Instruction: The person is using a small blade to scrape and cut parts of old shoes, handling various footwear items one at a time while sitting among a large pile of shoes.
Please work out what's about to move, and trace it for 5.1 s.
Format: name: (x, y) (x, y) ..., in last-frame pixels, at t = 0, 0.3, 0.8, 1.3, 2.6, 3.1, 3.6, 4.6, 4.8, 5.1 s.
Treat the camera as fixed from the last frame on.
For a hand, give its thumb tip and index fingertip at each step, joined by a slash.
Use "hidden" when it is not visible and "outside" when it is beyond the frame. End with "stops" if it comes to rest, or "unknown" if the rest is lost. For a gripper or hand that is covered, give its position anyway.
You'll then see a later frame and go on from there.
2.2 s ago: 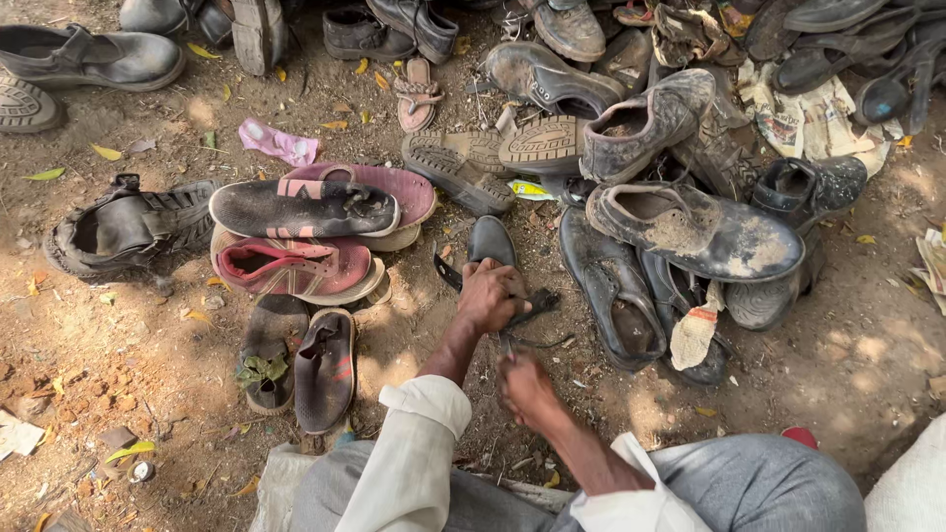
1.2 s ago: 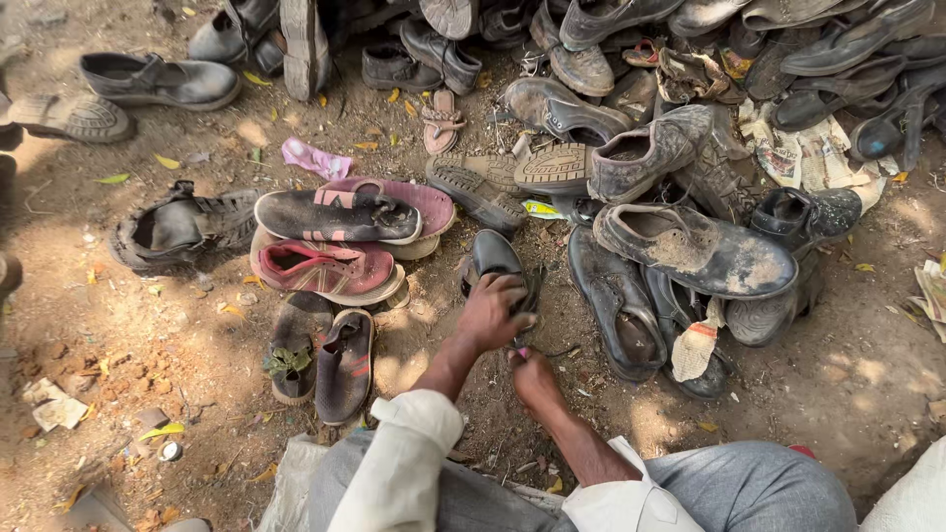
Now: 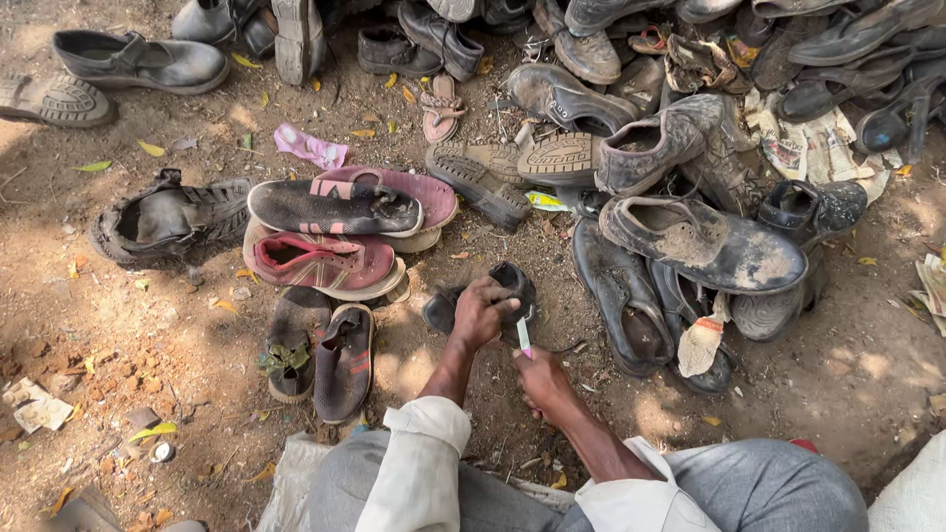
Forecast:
small knife with pink handle: (523, 338) (519, 337) (510, 328) (500, 335) (519, 344) (510, 332) (513, 344) (514, 366) (515, 383) (510, 368)
small black strap shoe: (479, 300) (477, 302) (477, 298) (478, 294) (483, 295) (492, 298) (500, 303) (488, 292) (490, 296) (495, 295)
left hand: (518, 306)/(514, 298) (515, 304)/(511, 299) (504, 291)/(502, 287) (497, 284)/(496, 286) (495, 319)/(489, 322) (495, 322)/(492, 323) (499, 327)/(498, 324) (498, 315)/(494, 311) stops
right hand: (519, 352)/(516, 368) (516, 352)/(513, 369) (503, 350)/(500, 357) (496, 357)/(495, 364) (523, 350)/(530, 352) (517, 344)/(522, 349) (512, 355)/(517, 363) (516, 390)/(518, 406) (515, 405)/(519, 418) (507, 389)/(506, 400)

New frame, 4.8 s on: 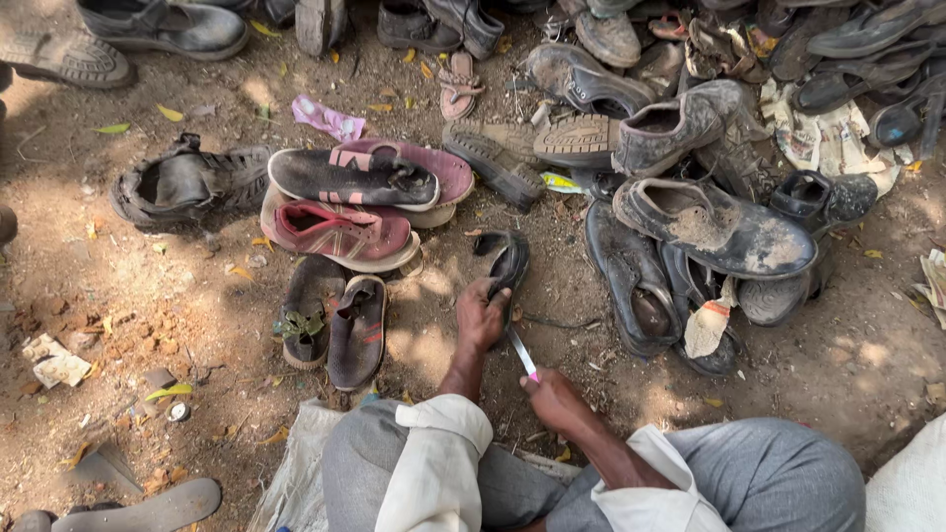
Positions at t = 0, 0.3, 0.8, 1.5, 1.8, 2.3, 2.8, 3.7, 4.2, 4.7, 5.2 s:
small knife with pink handle: (523, 356) (519, 342) (513, 356) (503, 365) (521, 356) (523, 348) (523, 333) (511, 335) (514, 316) (500, 327) (482, 350)
small black strap shoe: (503, 270) (507, 269) (505, 265) (491, 264) (489, 276) (489, 271) (473, 270) (454, 294) stops
left hand: (508, 292)/(508, 287) (513, 290)/(509, 287) (506, 286)/(505, 289) (491, 280)/(493, 281) (498, 283)/(485, 277) (522, 334)/(517, 310) (526, 297)/(514, 290) (506, 273)/(488, 276) (504, 272)/(496, 268) (497, 265)/(490, 268) (486, 253)/(480, 259)
right hand: (522, 377)/(525, 390) (515, 361)/(513, 372) (508, 369)/(509, 387) (502, 380)/(494, 394) (516, 365)/(519, 381) (522, 361)/(529, 376) (516, 341)/(523, 361) (507, 348)/(511, 364) (511, 331)/(512, 346) (490, 342)/(490, 361) (476, 362)/(478, 386)

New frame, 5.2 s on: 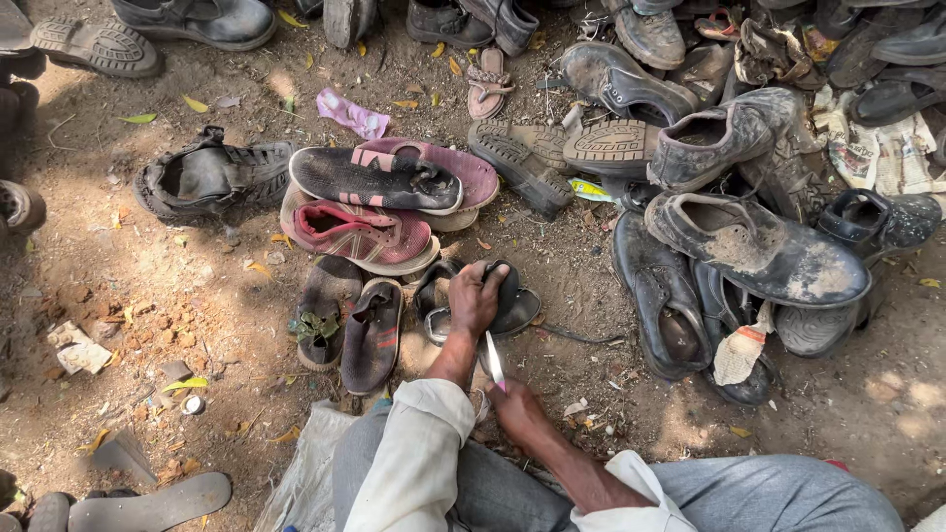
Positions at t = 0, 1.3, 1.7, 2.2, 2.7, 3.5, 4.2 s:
small knife with pink handle: (495, 364) (553, 355) (546, 343) (565, 309) (573, 297) (635, 368) (581, 351)
small black strap shoe: (473, 301) (437, 314) (432, 310) (434, 310) (224, 352) hidden hidden
small dark shoe sole: hidden (488, 332) (483, 328) (489, 329) (481, 330) (490, 328) (167, 154)
left hand: (505, 266)/(497, 271) (502, 337)/(493, 305) (495, 336)/(494, 297) (504, 321)/(496, 310) (217, 353)/(215, 333) (483, 339)/(486, 299) (244, 183)/(222, 153)
right hand: (488, 376)/(489, 400) (568, 379)/(570, 380) (559, 369)/(554, 366) (570, 344)/(561, 344) (573, 328)/(566, 330) (643, 399)/(645, 375) (592, 377)/(593, 363)

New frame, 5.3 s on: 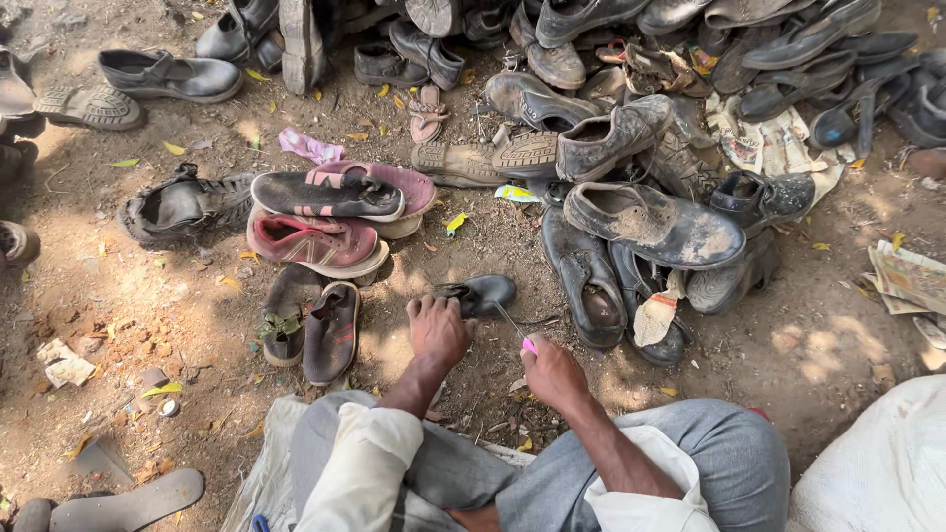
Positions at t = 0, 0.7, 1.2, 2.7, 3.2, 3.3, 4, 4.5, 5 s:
small knife with pink handle: (517, 331) (485, 317) (495, 337) (472, 339) (467, 343) (467, 344) (484, 351) (482, 349) (475, 362)
small black lace-up shoe: (473, 297) (468, 298) (473, 299) (476, 290) (478, 295) (480, 294) (475, 285) (475, 276) (476, 272)
left hand: (472, 322)/(454, 308) (472, 317)/(463, 318) (470, 320)/(467, 310) (477, 302)/(472, 306) (479, 305)/(473, 307) (478, 303)/(474, 303) (478, 329)/(472, 328) (495, 311)/(489, 312) (497, 304)/(485, 310)
right hand: (525, 351)/(530, 346) (493, 328)/(496, 334) (502, 356)/(507, 365) (467, 351)/(462, 365) (463, 351)/(459, 370) (463, 357)/(458, 373) (476, 356)/(475, 369) (480, 363)/(473, 370) (470, 359)/(471, 371)

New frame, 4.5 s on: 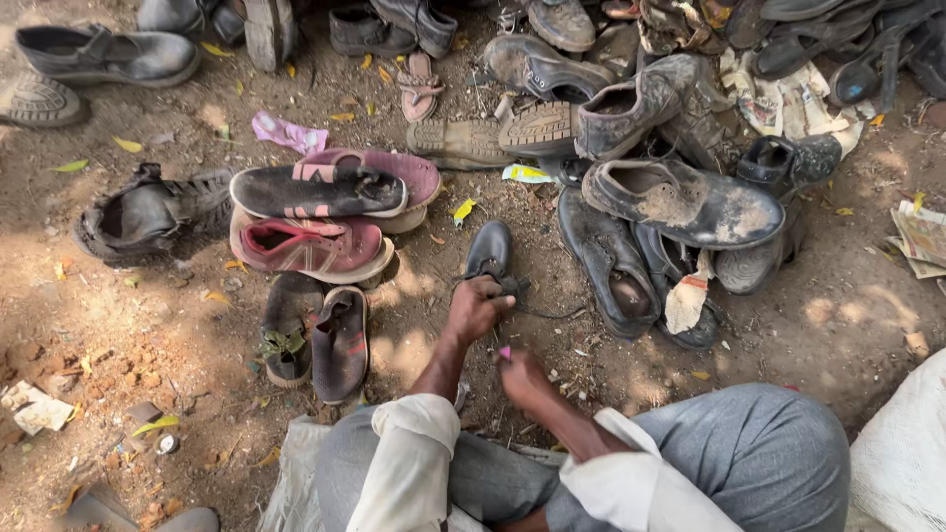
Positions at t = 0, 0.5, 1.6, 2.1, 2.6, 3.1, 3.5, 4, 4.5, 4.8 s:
small knife with pink handle: (501, 343) (493, 355) (507, 353) (507, 322) (471, 369) (502, 315) (495, 332) (484, 327) (499, 313) (497, 307)
small black lace-up shoe: (486, 266) (488, 262) (483, 266) (451, 288) (450, 281) (445, 283) (449, 282) (446, 280) (465, 291) (468, 291)
left hand: (513, 302)/(507, 304) (515, 296)/(502, 303) (516, 316)/(508, 294) (503, 312)/(497, 304) (507, 289)/(502, 282) (501, 276)/(496, 273) (493, 273)/(488, 267) (491, 274)/(489, 263) (481, 295)/(474, 290) (479, 290)/(478, 286)
right hand: (502, 358)/(494, 366) (488, 352)/(489, 364) (496, 353)/(492, 363) (514, 323)/(516, 347) (487, 383)/(490, 395) (508, 325)/(504, 345) (494, 345)/(488, 353) (481, 333)/(481, 353) (496, 321)/(500, 340) (493, 314)/(498, 328)

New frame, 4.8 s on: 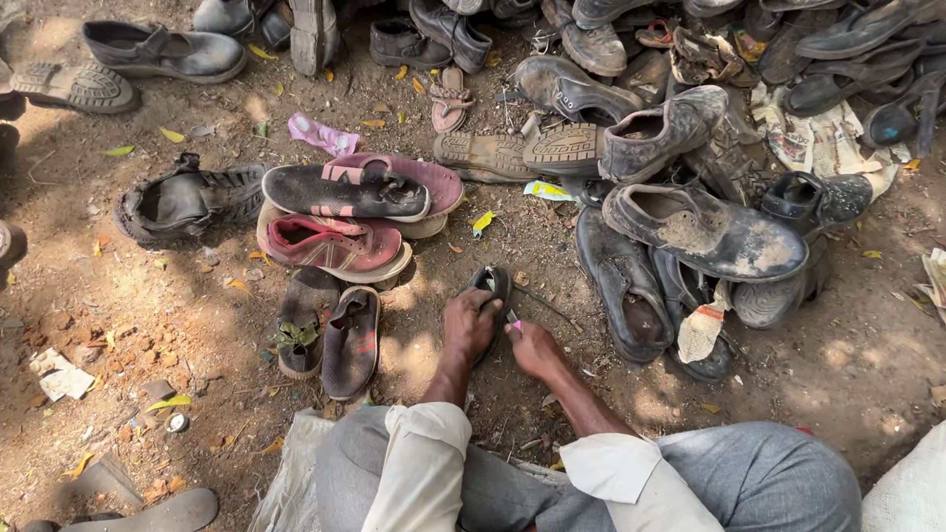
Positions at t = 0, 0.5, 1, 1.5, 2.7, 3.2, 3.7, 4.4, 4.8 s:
small knife with pink handle: (513, 319) (514, 330) (515, 340) (504, 354) (501, 363) (511, 351) (512, 383) (497, 385) (504, 367)
small black lace-up shoe: (486, 301) (490, 310) (489, 307) (493, 303) (477, 290) (497, 300) (493, 293) (493, 288) (497, 282)
left hand: (497, 302)/(496, 297) (500, 306)/(498, 299) (499, 304)/(494, 297) (500, 301)/(498, 295) (482, 279)/(480, 284) (515, 311)/(503, 294) (517, 290)/(506, 286) (512, 286)/(503, 285) (520, 330)/(519, 287)
right hand: (509, 326)/(513, 340) (512, 342)/(513, 360) (511, 357)/(516, 375) (501, 373)/(505, 396) (500, 381)/(500, 402) (516, 360)/(522, 369) (516, 388)/(515, 406) (492, 388)/(484, 405) (502, 372)/(503, 392)

